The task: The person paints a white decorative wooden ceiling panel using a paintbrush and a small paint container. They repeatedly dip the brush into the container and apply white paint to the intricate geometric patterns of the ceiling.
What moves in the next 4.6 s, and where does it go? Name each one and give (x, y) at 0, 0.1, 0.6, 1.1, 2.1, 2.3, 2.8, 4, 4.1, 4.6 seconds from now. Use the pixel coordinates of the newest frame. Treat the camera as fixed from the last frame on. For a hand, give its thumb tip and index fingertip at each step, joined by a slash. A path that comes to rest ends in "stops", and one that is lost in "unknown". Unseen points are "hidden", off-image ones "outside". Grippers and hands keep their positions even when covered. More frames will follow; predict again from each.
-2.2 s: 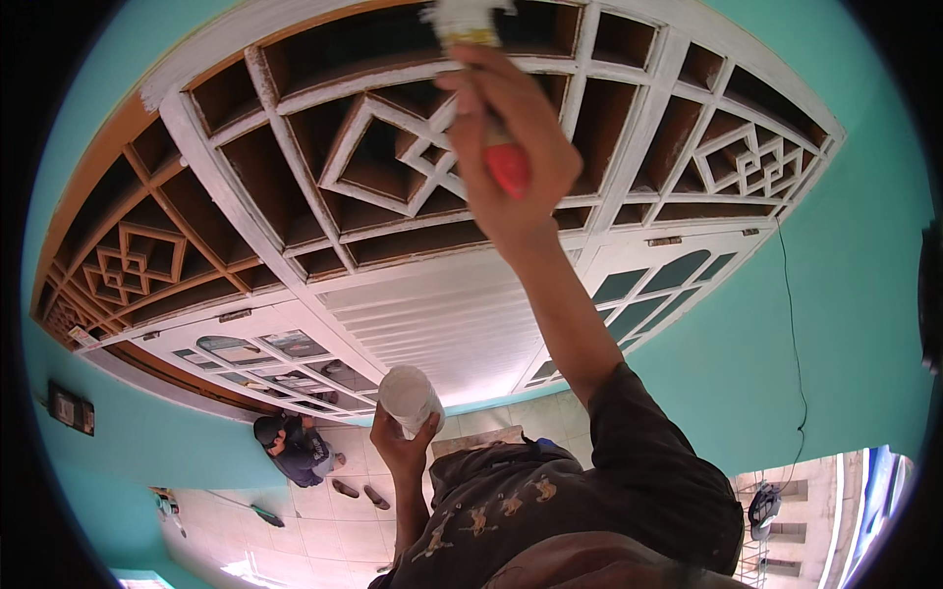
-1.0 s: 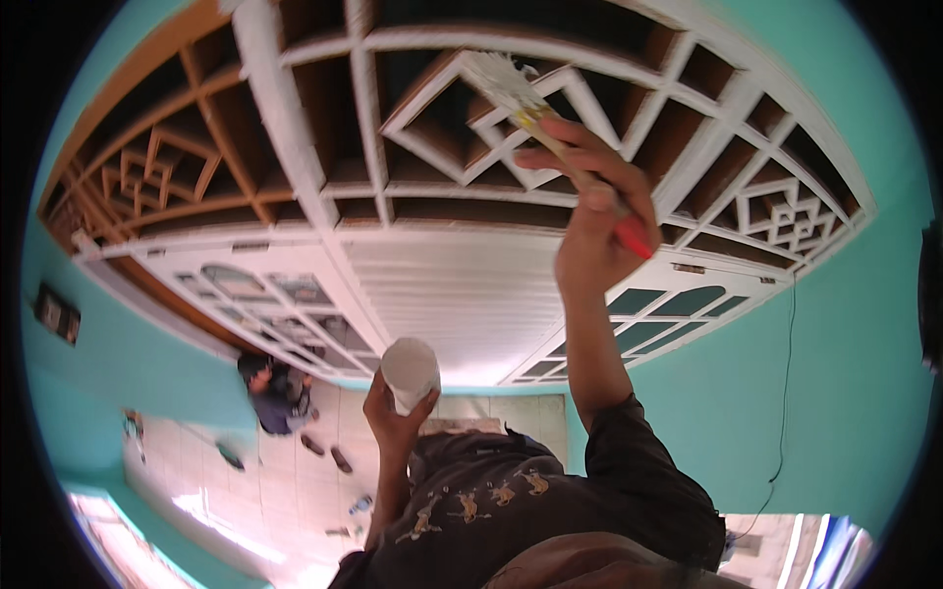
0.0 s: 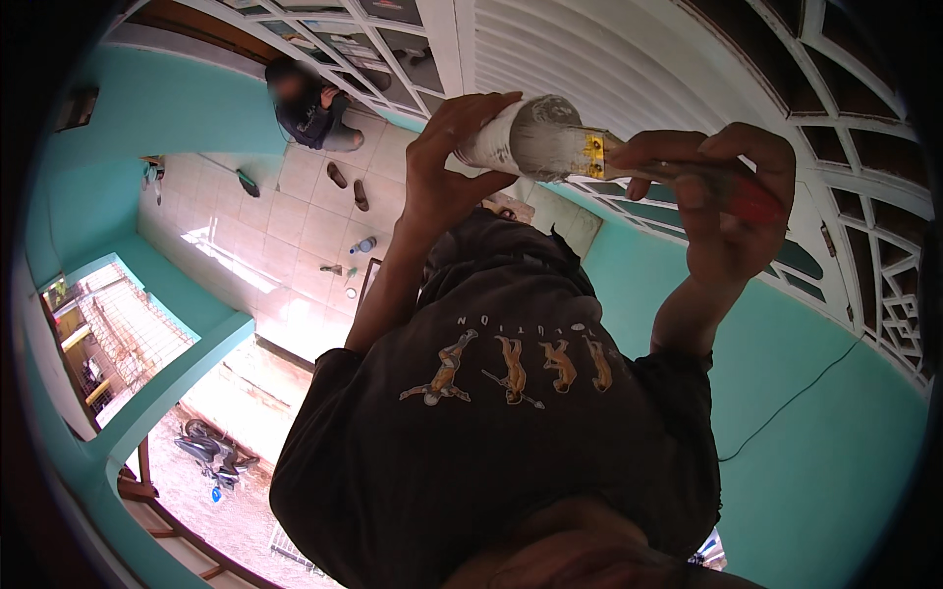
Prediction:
paintbrush with red-tipped handle: (634, 162) (626, 159) (611, 144) (600, 133) (650, 118) (641, 110) (633, 107) (641, 118) (636, 120) (665, 122)
small white paint cup: (519, 137) (521, 138) (525, 138) (528, 140) (512, 91) (510, 86) (496, 85) (503, 86) (500, 83) (510, 76)
left hand: (518, 170)/(508, 102) (518, 173)/(509, 103) (525, 171)/(517, 97) (528, 171)/(518, 96) (530, 128)/(486, 59) (529, 125)/(484, 57) (520, 122)/(474, 53) (524, 127)/(477, 54) (525, 122)/(476, 48) (536, 113)/(488, 39)
right hand: (674, 175)/(710, 135) (654, 176)/(684, 141) (614, 154)/(640, 115) (604, 142)/(626, 101) (714, 176)/(734, 153) (701, 168)/(719, 146) (681, 155)/(702, 135) (694, 170)/(717, 147) (702, 180)/(726, 155) (723, 185)/(745, 164)

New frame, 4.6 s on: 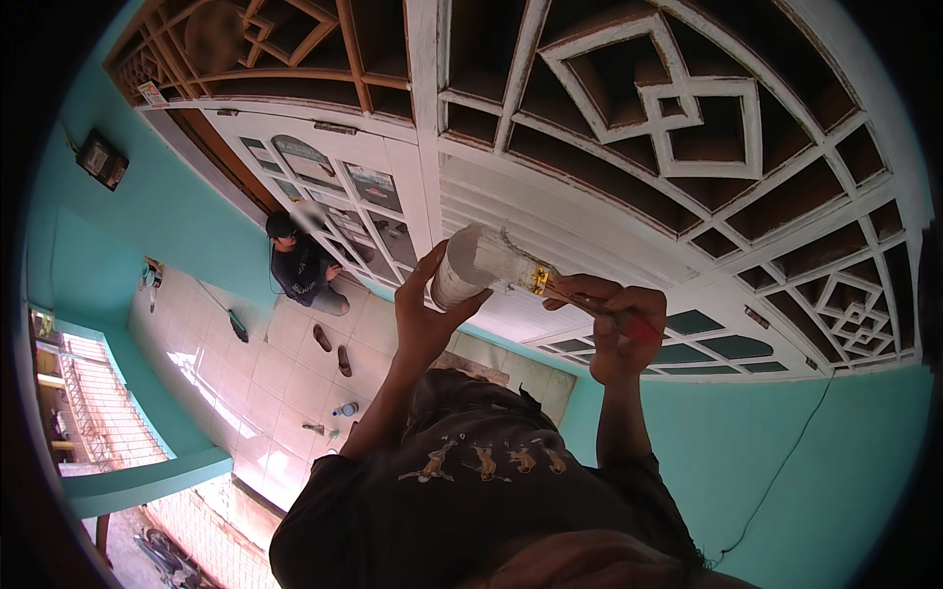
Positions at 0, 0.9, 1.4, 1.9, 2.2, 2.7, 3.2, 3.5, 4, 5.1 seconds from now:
paintbrush with red-tipped handle: (557, 289) (558, 277) (592, 272) (584, 268) (677, 214) (855, 235) (848, 191) (841, 170) (812, 135) (796, 122)
small white paint cup: (466, 268) (475, 258) (473, 249) (474, 255) (515, 193) (620, 209) (512, 242) (489, 251) (484, 252) (462, 257)
left hand: (485, 294)/(450, 240) (492, 287)/(459, 230) (490, 282)/(453, 226) (489, 285)/(455, 227) (532, 236)/(493, 167) (628, 261)/(606, 177) (528, 280)/(509, 220) (504, 284)/(483, 231) (500, 285)/(479, 236) (481, 287)/(457, 243)
right hand: (602, 319)/(619, 298) (589, 317)/(610, 293) (654, 320)/(657, 277) (665, 304)/(647, 265) (754, 284)/(733, 241) (857, 302)/(857, 275) (823, 189)/(841, 195) (806, 157)/(832, 168) (767, 124)/(795, 133) (751, 124)/(784, 135)

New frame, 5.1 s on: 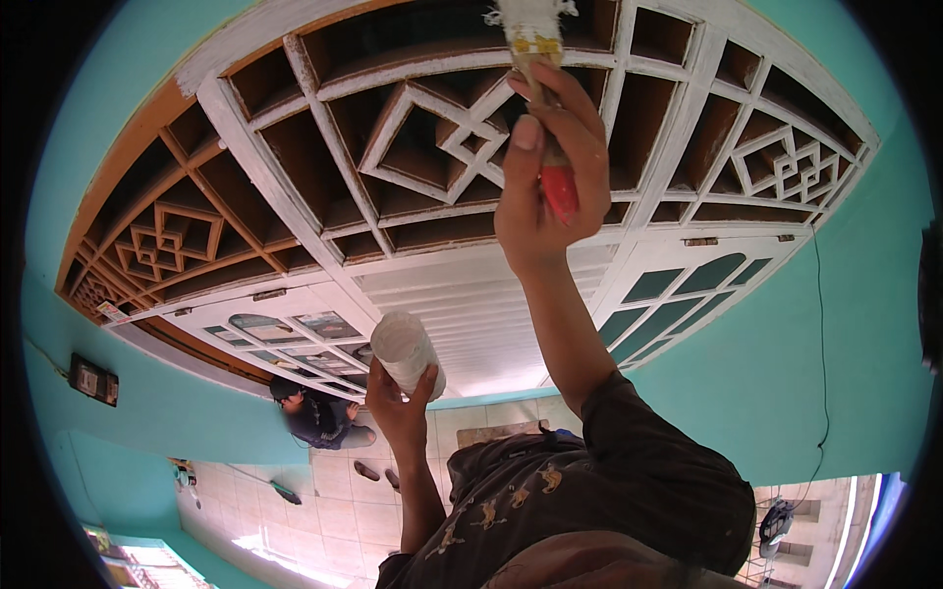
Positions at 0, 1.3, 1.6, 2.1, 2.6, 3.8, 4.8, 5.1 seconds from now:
paintbrush with red-tipped handle: (539, 81) (412, 68) (374, 78) (311, 103) (312, 118) (371, 105) (674, 130) (708, 105)
small white paint cup: (407, 352) (394, 364) (385, 369) (375, 380) (373, 380) (380, 374) (381, 382) (399, 368)
left hand: (433, 367)/(398, 342) (421, 379)/(378, 352) (412, 383)/(372, 359) (403, 391)/(361, 370) (400, 392)/(358, 372) (407, 386)/(368, 364) (407, 394)/(364, 369) (422, 384)/(381, 354)
right hand: (507, 119)/(532, 104) (379, 113)/(390, 95) (346, 124)/(354, 105) (294, 144)/(296, 125) (300, 158)/(305, 135) (370, 139)/(376, 115) (696, 188)/(712, 171) (709, 143)/(729, 133)

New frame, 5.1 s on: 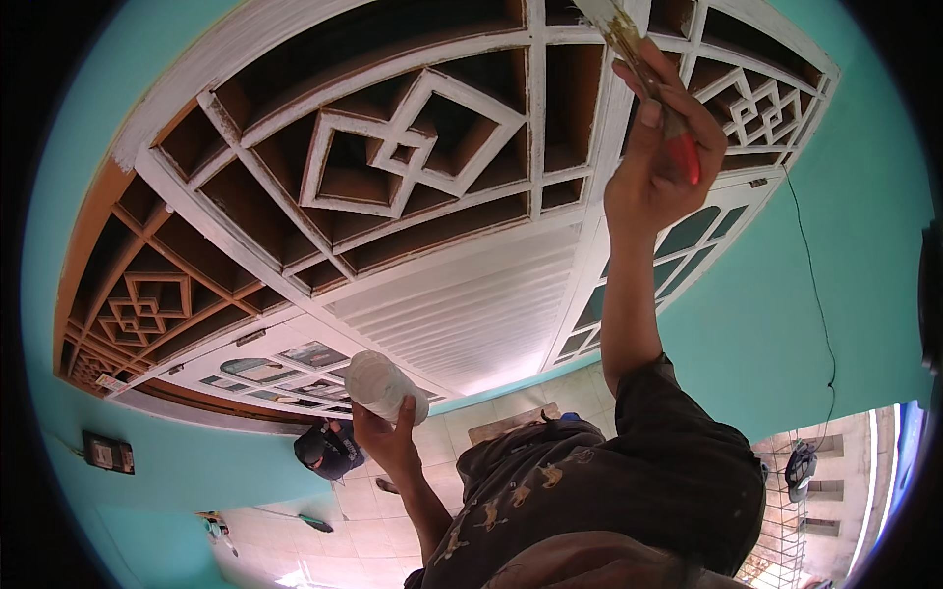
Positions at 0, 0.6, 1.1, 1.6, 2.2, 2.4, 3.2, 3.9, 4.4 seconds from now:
paintbrush with red-tipped handle: (637, 62) (565, 72) (569, 114) (581, 114) (585, 58) (577, 71) (566, 48) (611, 56) (661, 52)
left hand: (410, 399)/(365, 377) (415, 396)/(372, 374) (420, 393)/(377, 370) (423, 394)/(379, 370) (421, 398)/(379, 375) (423, 398)/(381, 375) (424, 392)/(384, 369) (419, 394)/(377, 372) (417, 397)/(373, 375)
right hand: (645, 103)/(666, 87) (572, 125)/(573, 110) (568, 165)/(574, 157) (577, 166)/(590, 159) (586, 97)/(588, 73) (581, 106)/(582, 80) (582, 104)/(563, 85) (615, 106)/(625, 85) (663, 89)/(680, 72)

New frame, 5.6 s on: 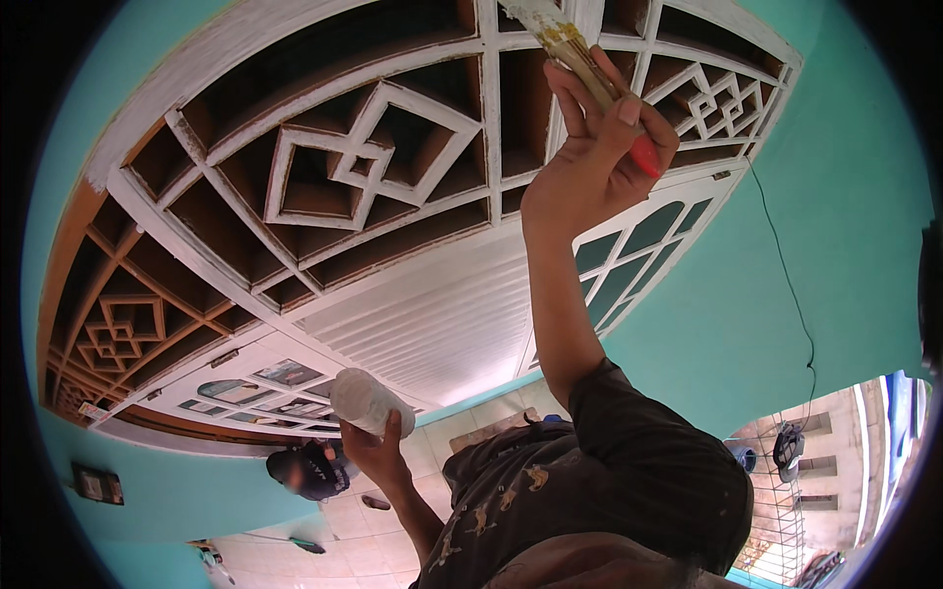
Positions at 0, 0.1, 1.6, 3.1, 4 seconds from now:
paintbrush with red-tipped handle: (576, 59) (561, 57) (557, 49) (155, 199) (154, 231)
small white paint cup: (370, 403) (369, 404) (378, 399) hidden (342, 463)
right hand: (632, 99)/(631, 93) (624, 89)/(625, 82) (566, 82)/(593, 70) (141, 252)/(146, 239) (169, 250)/(171, 224)

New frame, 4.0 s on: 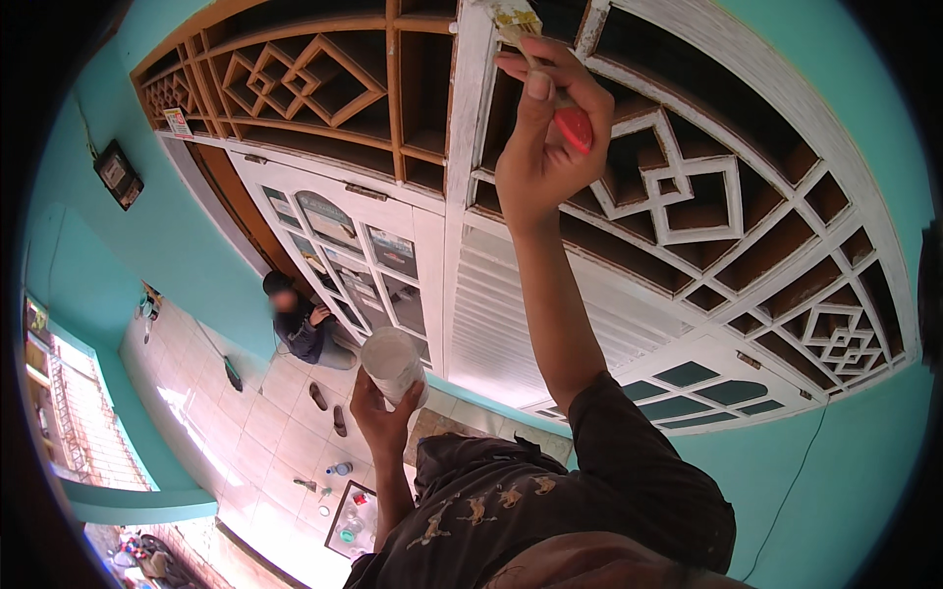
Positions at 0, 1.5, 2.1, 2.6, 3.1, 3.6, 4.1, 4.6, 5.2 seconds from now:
paintbrush with red-tipped handle: (530, 52) (564, 68) (546, 68) (482, 36) (504, 22) (474, 30) (513, 61) (513, 50) (593, 78)
right hand: (532, 80)/(549, 66) (545, 94)/(564, 82) (481, 87)/(492, 81) (441, 62)/(458, 55) (440, 45)/(457, 44) (417, 62)/(436, 59) (456, 76)/(472, 75) (460, 78)/(486, 77) (548, 92)/(560, 83)

